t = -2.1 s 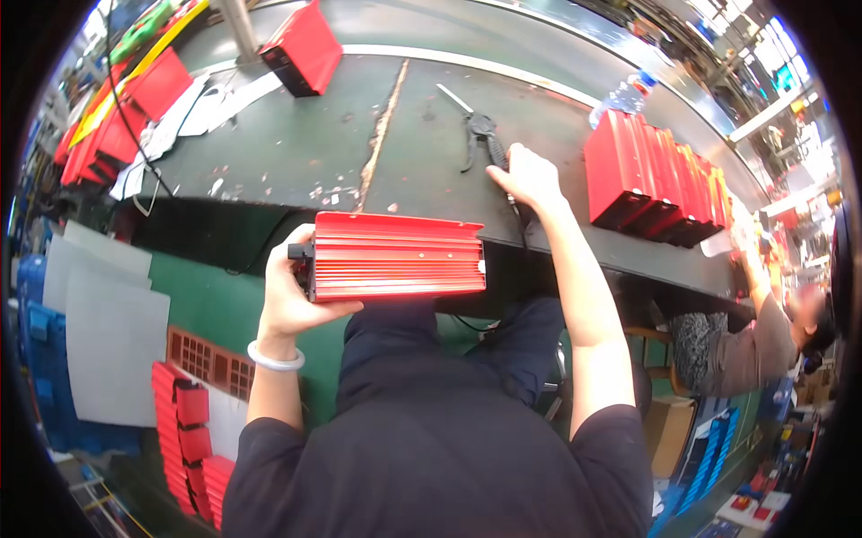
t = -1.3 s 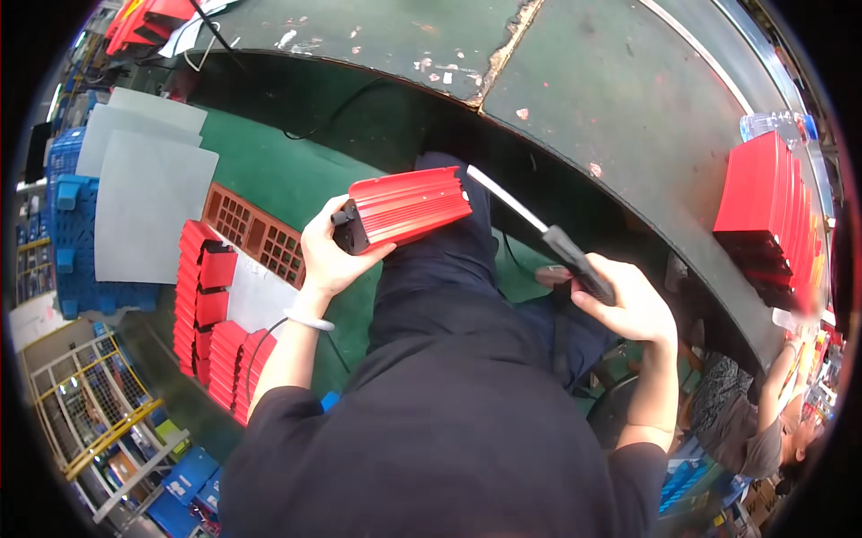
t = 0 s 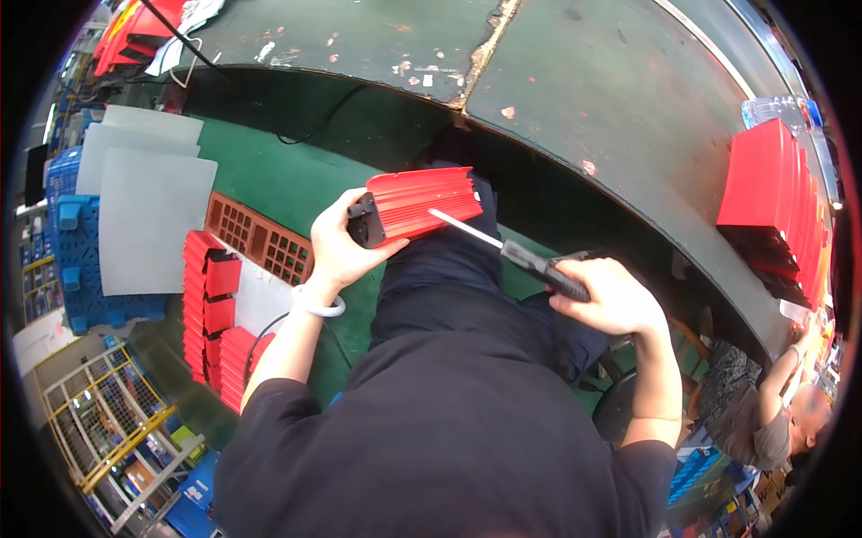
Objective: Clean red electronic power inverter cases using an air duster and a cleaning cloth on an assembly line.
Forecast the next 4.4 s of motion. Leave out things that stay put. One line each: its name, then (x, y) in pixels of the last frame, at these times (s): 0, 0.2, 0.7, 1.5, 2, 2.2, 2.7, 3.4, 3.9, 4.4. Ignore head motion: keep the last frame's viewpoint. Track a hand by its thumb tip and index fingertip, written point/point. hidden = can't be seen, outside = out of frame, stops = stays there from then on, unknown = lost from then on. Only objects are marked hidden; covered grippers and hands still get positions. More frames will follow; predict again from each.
red power inverter: (418, 207) (417, 206) (418, 204) (405, 198) (350, 203) (328, 206) (331, 198) (345, 201) (349, 200) (342, 191)
black air duster gun: (531, 262) (525, 260) (505, 262) (514, 274) (495, 278) (489, 250) (450, 262) (452, 238) (434, 256) (438, 274)
left hand: (400, 238)/(376, 194) (405, 236)/(382, 193) (406, 237)/(383, 192) (395, 233)/(365, 195) (310, 192)/(320, 190) (290, 196)/(301, 195) (285, 199)/(305, 197) (298, 200)/(318, 202) (304, 198)/(324, 201) (306, 195)/(312, 189)
right hand: (557, 298)/(565, 280) (550, 304)/(560, 286) (538, 304)/(544, 280) (545, 306)/(554, 289) (525, 306)/(528, 286) (518, 277)/(525, 259) (489, 286)/(491, 272) (486, 272)/(489, 257) (474, 278)/(478, 264) (482, 291)/(486, 278)

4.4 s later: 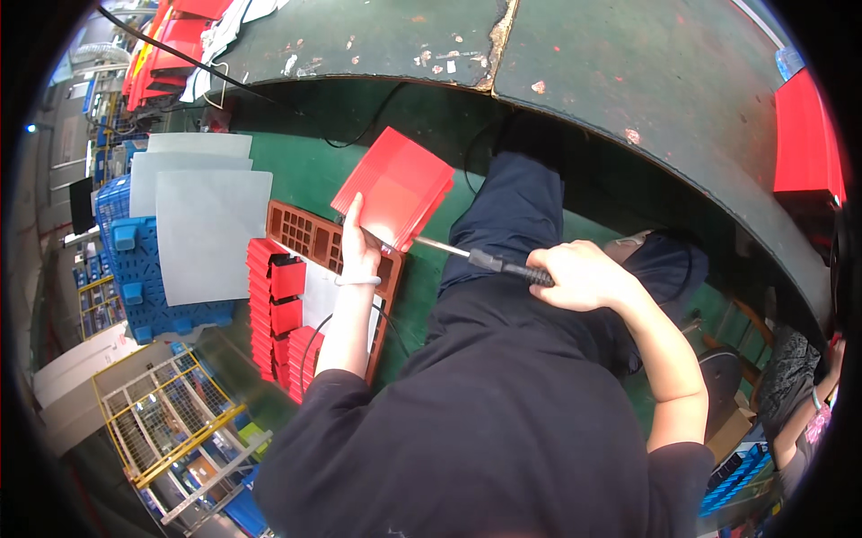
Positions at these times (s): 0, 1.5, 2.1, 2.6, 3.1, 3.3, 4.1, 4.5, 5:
red power inverter: (395, 188) (393, 192) (394, 191) (399, 191) (379, 176) (409, 160) (588, 43) (605, 52) (598, 49)
black air duster gun: (496, 265) (491, 250) (511, 228) (487, 265) (708, 12) (680, 32) (685, 41) stops
left hand: (358, 196)/(365, 189) (348, 196)/(366, 195) (350, 194)/(370, 192) (352, 195)/(370, 192) (310, 194)/(335, 174) (329, 170)/(361, 150) (522, 31)/(512, 6) (547, 44)/(531, 12) (544, 41)/(527, 14)
right hand: (541, 280)/(545, 267) (535, 266)/(538, 252) (544, 264)/(547, 253) (528, 293)/(528, 273) (711, 35)/(721, 49) (710, 75)/(714, 49) unknown

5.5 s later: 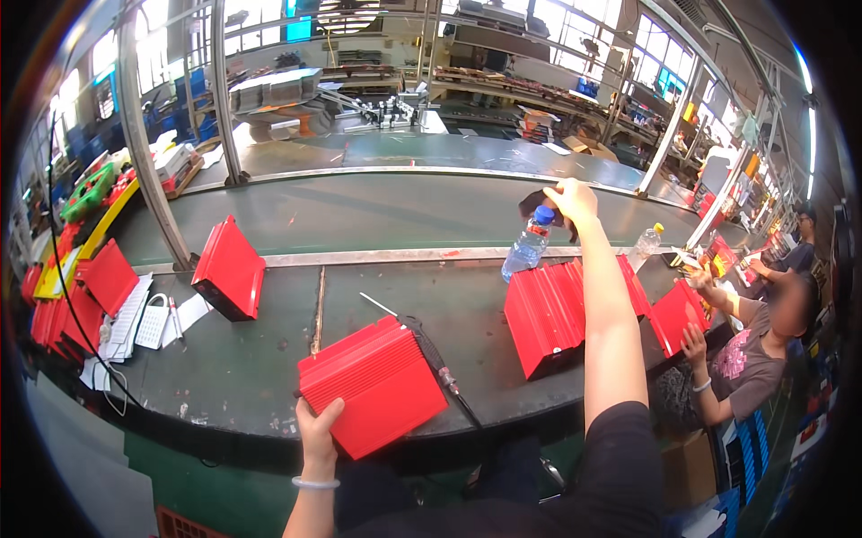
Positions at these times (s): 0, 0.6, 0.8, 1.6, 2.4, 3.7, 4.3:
red power inverter: (372, 386) (375, 383) (384, 378) (386, 372) (375, 380) (370, 380) (345, 395)
dark gray cleaning cloth: (545, 208) (540, 216) (548, 220) hidden (680, 266) (562, 190) (466, 373)
clear plastic bottle with blue cap: (527, 245) (522, 251) (532, 259) (688, 273) (636, 246) (550, 238) (550, 238)
left hand: (339, 400)/(326, 376) (345, 395)/(335, 377) (360, 388)/(347, 366) (363, 377)/(348, 355) (342, 388)/(327, 366) (336, 384)/(326, 370) (286, 403)/(310, 385)
right hand: (545, 194)/(554, 194) (529, 215)/(543, 192) (543, 215)/(552, 205) (683, 286)/(666, 283) (697, 231)/(690, 229) (557, 167)/(561, 173) (486, 340)/(476, 331)

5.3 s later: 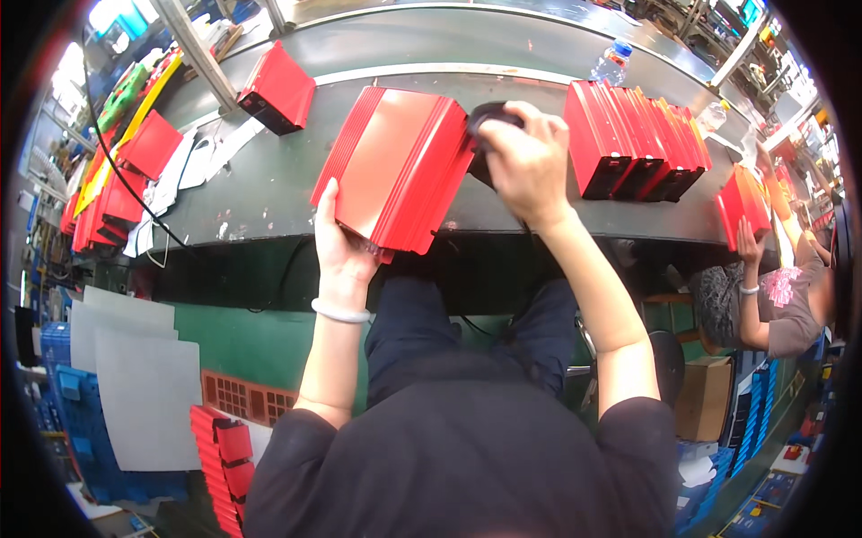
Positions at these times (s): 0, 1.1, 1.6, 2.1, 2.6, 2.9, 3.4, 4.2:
red power inverter: (395, 171) (399, 155) (403, 167) (404, 166) (404, 169) (414, 175) (408, 176) (420, 203)
dark gray cleaning cloth: (489, 124) (421, 244) (531, 139) (486, 134) (479, 173) (531, 136) (491, 237) (525, 180)
left hand: (329, 180)/(359, 166) (331, 168)/(361, 163) (335, 174)/(367, 166) (342, 171)/(378, 164) (341, 171)/(375, 163) (342, 176)/(376, 166) (339, 185)/(363, 173) (355, 220)/(366, 191)
right hand: (494, 148)/(484, 132) (443, 270)/(432, 263) (534, 115)/(542, 116) (487, 164)/(485, 144) (493, 199)/(482, 190) (548, 137)/(539, 126) (510, 205)/(504, 195) (532, 199)/(525, 184)

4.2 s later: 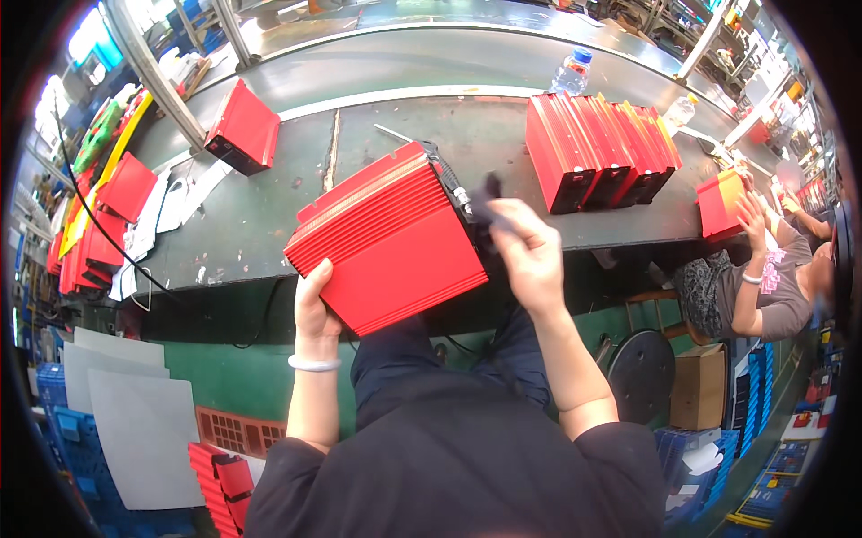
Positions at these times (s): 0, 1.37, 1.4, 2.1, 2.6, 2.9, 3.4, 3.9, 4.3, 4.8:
red power inverter: (387, 238) (426, 295) (431, 298) (443, 298) (463, 315) (453, 304) (450, 293) (425, 286) (432, 291) (421, 281)
dark gray cleaning cloth: (486, 208) (418, 254) (408, 256) (533, 222) (435, 265) (479, 258) (440, 242) (546, 240) (473, 249) (539, 240)
left hand: (324, 262)/(333, 231) (442, 317)/(411, 265) (442, 317)/(412, 264) (425, 324)/(410, 275) (448, 329)/(428, 275) (432, 318)/(416, 274) (436, 314)/(419, 267) (393, 321)/(370, 249) (395, 326)/(372, 252) (391, 326)/(367, 263)
right hand: (495, 227)/(486, 212) (434, 283)/(419, 247) (424, 285)/(405, 247) (550, 196)/(534, 186) (425, 255)/(430, 239) (475, 254)/(479, 241) (467, 247)/(456, 239) (550, 226)/(547, 219) (495, 263)/(485, 249) (545, 235)/(549, 230)

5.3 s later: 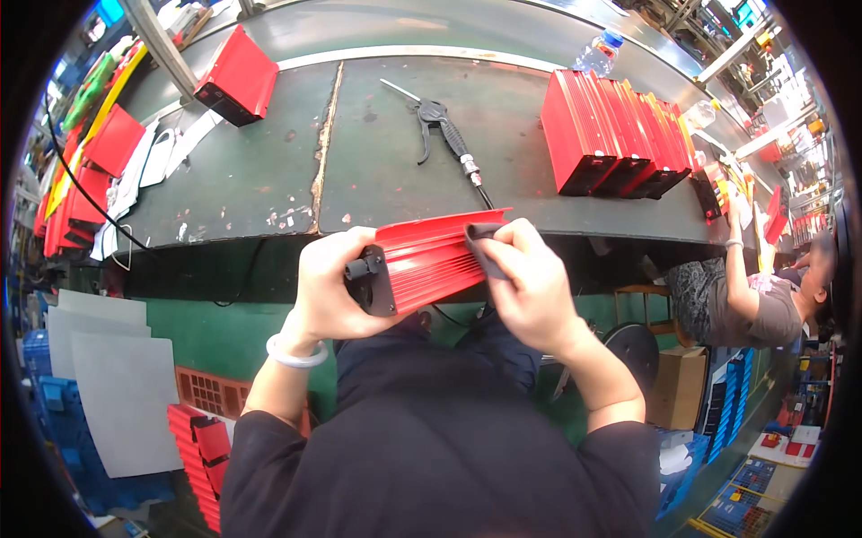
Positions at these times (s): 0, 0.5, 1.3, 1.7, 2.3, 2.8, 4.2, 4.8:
red power inverter: (424, 262) (417, 257) (439, 228) (428, 224) (422, 241) (397, 221) (393, 161) (381, 190)
dark gray cleaning cloth: (483, 247) (459, 247) (379, 249) (422, 229) (518, 210) (458, 235) (449, 213) (486, 248)
left hand: (411, 300)/(393, 240) (402, 300)/(380, 240) (396, 286)/(374, 229) (399, 284)/(375, 224) (398, 291)/(364, 235) (383, 285)/(353, 217) (323, 165)/(349, 156) (304, 195)/(338, 176)
right hand: (493, 268)/(482, 247) (492, 264)/(482, 250) (389, 290)/(378, 259) (404, 279)/(402, 238) (532, 231)/(530, 216) (406, 281)/(392, 254) (444, 253)/(434, 242) (514, 218)/(498, 207)

